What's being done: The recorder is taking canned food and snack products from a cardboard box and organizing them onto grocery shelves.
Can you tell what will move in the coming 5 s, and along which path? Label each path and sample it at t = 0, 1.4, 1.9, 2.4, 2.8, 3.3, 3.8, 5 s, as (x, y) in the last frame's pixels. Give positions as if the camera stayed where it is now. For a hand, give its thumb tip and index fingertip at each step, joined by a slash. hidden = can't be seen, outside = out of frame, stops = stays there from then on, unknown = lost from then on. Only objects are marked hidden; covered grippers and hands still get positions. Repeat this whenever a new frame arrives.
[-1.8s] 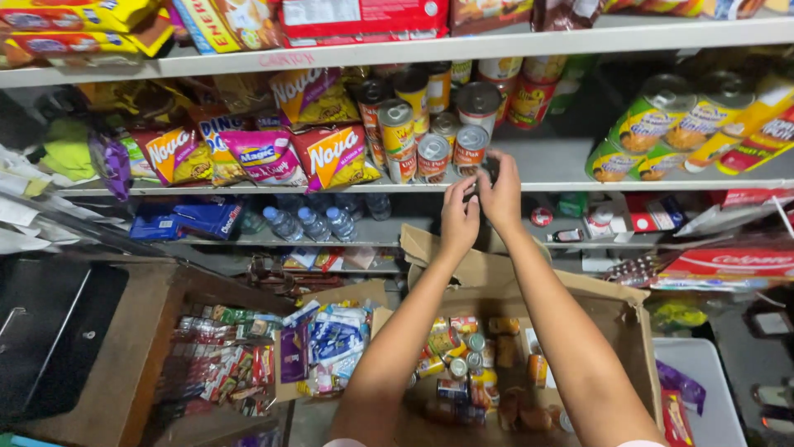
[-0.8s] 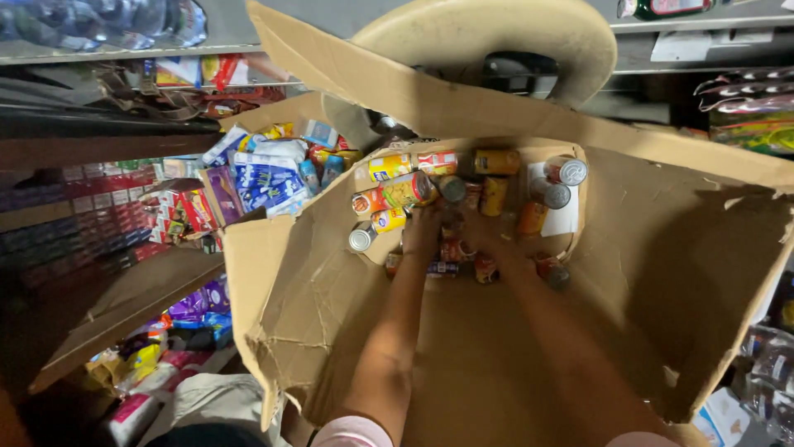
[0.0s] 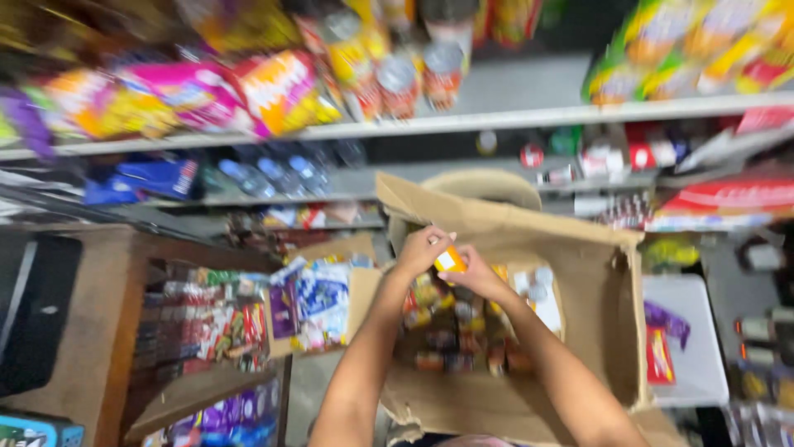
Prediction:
yellow can with dark lid: (449, 258) outside outside stops
white can with green rim: hidden hidden hidden hidden (458, 291) (464, 292) (485, 243) outside
left hand: (453, 238)/(446, 238) (431, 60)/(412, 17) (423, 71)/(410, 34) (467, 276)/(458, 265) (469, 304)/(462, 289) (465, 308)/(464, 292) (499, 268)/(494, 244) (417, 72)/(409, 37)
right hand: (442, 276)/(451, 252) (415, 37)/(448, 11) (441, 44)/(458, 3) (472, 276)/(464, 264) (459, 303)/(454, 290) (459, 307)/(465, 286) (479, 261)/(476, 233) (427, 42)/(447, 6)

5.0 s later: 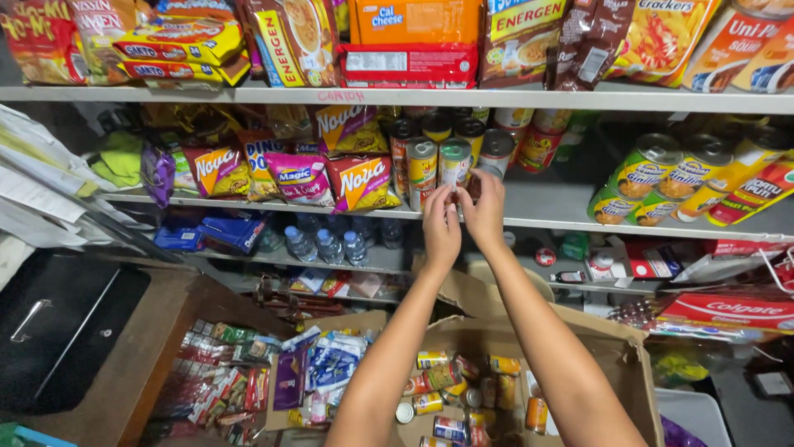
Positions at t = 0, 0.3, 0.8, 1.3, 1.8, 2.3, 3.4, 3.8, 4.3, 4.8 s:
yellow-orange can: hidden hidden hidden hidden (475, 387) (513, 247) (512, 98) stops
left hand: (451, 206)/(448, 186) (468, 240)/(465, 219) (456, 363)/(453, 357) (461, 423)/(469, 403) (477, 414)/(477, 386) (496, 270)/(491, 242) (512, 192)/(513, 164) (501, 327)/(507, 329) (459, 422)/(463, 424) (466, 412)/(452, 412)
right hand: (459, 189)/(474, 171) (473, 233)/(473, 218) (465, 368)/(460, 357) (468, 427)/(474, 412) (482, 398)/(481, 383) (493, 262)/(514, 238) (517, 188)/(519, 177) (505, 333)/(506, 333) (467, 411)/(467, 408) (479, 402)/(481, 405)

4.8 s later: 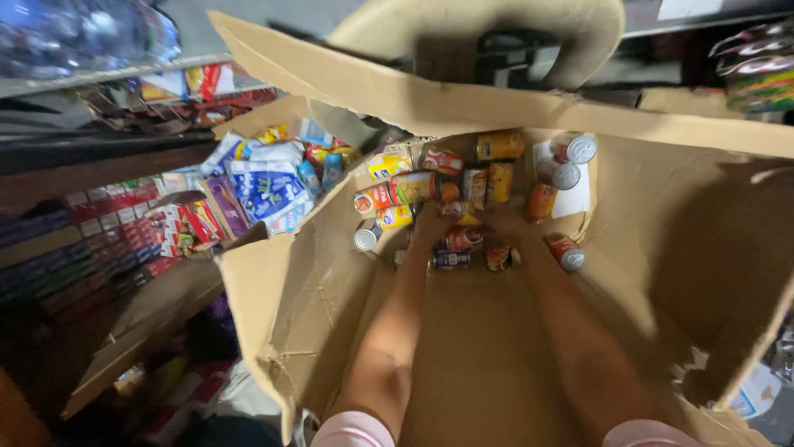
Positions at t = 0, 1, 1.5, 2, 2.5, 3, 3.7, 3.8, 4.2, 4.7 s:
wide can with reddish lid: (414, 187) (414, 187) (414, 187) (414, 187) (419, 192) (422, 196) (442, 197) (451, 200) (530, 105) hidden

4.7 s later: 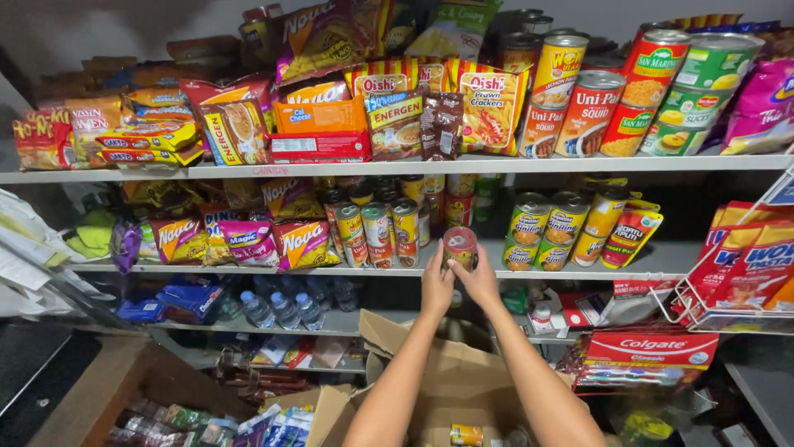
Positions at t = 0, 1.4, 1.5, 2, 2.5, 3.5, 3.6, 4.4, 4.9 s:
wide can with reddish lid: (460, 247) hidden hidden hidden hidden (441, 219) stops
small red can with silver lid: hidden hidden hidden outside outside (435, 249) (434, 246) hidden hidden
left hand: (452, 266)/(439, 239) (434, 394)/(432, 376) (434, 414)/(434, 401) outside outside (434, 264)/(426, 249) (438, 262)/(424, 248) (434, 333)/(432, 323) outside
right hand: (450, 262)/(472, 241) (449, 389)/(442, 381) (446, 414)/(440, 405) outside outside (427, 261)/(442, 242) (429, 257)/(445, 237) (437, 321)/(435, 318) outside

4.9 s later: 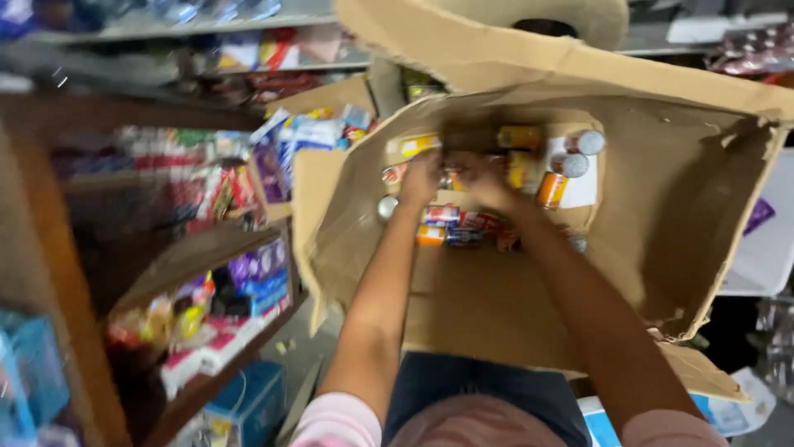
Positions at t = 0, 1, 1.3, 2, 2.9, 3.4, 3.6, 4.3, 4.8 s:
yellow can with white panel: (452, 178) (441, 143) (488, 48) outside hidden hidden hidden outside outside
bright yellow can with silver lid: (416, 145) (416, 145) hidden hidden hidden (419, 132) (422, 138) (475, 107) outside
left hand: (437, 170)/(438, 163) (452, 153)/(444, 125) (480, 59)/(478, 19) outside (424, 95)/(422, 81) (424, 143)/(416, 130) (420, 142)/(412, 142) (457, 80)/(460, 89) outside
right hand: (455, 176)/(447, 161) (432, 171)/(439, 139) (460, 89)/(469, 49) unknown

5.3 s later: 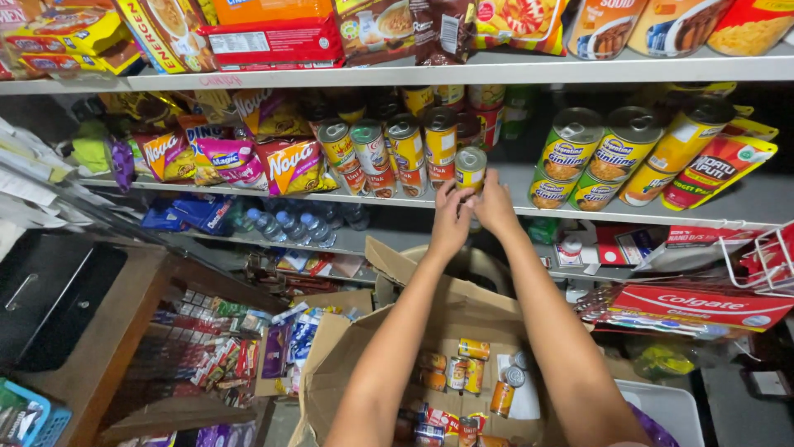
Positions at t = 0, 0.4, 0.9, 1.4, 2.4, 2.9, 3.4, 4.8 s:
bright yellow can with silver lid: (470, 170) (474, 168) (474, 168) (474, 168) (474, 168) hidden hidden (499, 149)
orange Lucky 7 can: (407, 344) (407, 344) (407, 344) (426, 362) (431, 310) (475, 164) (486, 137) (509, 113)
left hand: (469, 204)/(469, 192) (447, 219)/(447, 205) (426, 325)/(424, 322) (426, 374)/(422, 362) (450, 328)/(457, 299) (483, 178)/(468, 146) (471, 189)/(464, 162) (493, 173)/(490, 155)
right hand: (469, 202)/(482, 175) (470, 208)/(482, 187) (424, 320)/(419, 311) (437, 383)/(438, 369) (432, 313)/(451, 310) (475, 186)/(496, 147) (470, 165)/(490, 135) (497, 169)/(514, 151)

